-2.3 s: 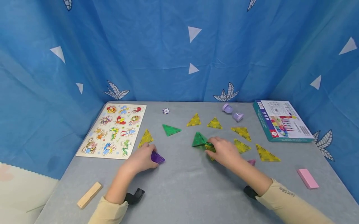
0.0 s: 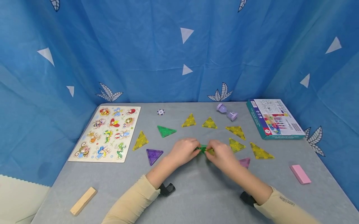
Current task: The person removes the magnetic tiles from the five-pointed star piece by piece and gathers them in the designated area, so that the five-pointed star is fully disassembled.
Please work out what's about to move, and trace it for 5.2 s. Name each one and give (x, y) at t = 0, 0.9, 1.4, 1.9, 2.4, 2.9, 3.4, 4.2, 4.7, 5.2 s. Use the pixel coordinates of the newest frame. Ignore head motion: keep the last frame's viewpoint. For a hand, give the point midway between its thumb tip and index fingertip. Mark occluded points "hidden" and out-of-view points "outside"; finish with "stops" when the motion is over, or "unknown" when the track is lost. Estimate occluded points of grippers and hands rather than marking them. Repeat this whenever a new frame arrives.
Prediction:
yellow triangular magnetic tile: (211, 151) (216, 145) (202, 136) stops
teal-green equilateral magnetic tile: hidden (214, 158) (215, 158) (214, 158) (214, 157) (220, 156) (185, 137) (176, 145) stops
left hand: (200, 151) (201, 155) (202, 157) (202, 157) (201, 157) (201, 158) (204, 163) (204, 162) (200, 162) (195, 166)
right hand: (207, 154) (223, 142) (211, 129) (216, 138) (214, 160) (223, 158) (186, 139) (203, 145) (208, 164) (211, 160)

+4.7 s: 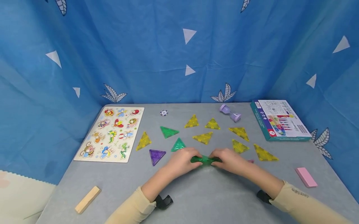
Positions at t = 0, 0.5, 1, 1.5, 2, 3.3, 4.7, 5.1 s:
green triangular magnetic tile: (209, 161) (209, 157) (213, 156) stops
green triangular magnetic tile: (196, 160) (192, 164) (192, 164) (192, 164) (189, 166) (184, 119) (175, 119) (175, 119)
green triangular magnetic tile: hidden hidden hidden hidden (183, 167) (183, 167) (181, 166) (177, 160)
left hand: (202, 163) (198, 167) (198, 167) (197, 167) (188, 169) (187, 170) (186, 167) (180, 162)
right hand: (210, 165) (213, 161) (215, 154) (200, 163) (190, 170) (191, 116) (189, 161) (188, 161)

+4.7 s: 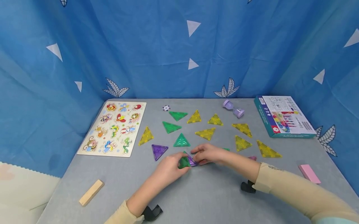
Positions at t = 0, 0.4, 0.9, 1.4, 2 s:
green triangular magnetic tile: (183, 162) (180, 156) (158, 146) (182, 160) hidden
purple triangular magnetic tile: (191, 161) (187, 162) (221, 135) (246, 144) hidden
left hand: (189, 163) (183, 158) (151, 144) (174, 158) unknown
right hand: (192, 157) (191, 157) (225, 134) (252, 143) unknown

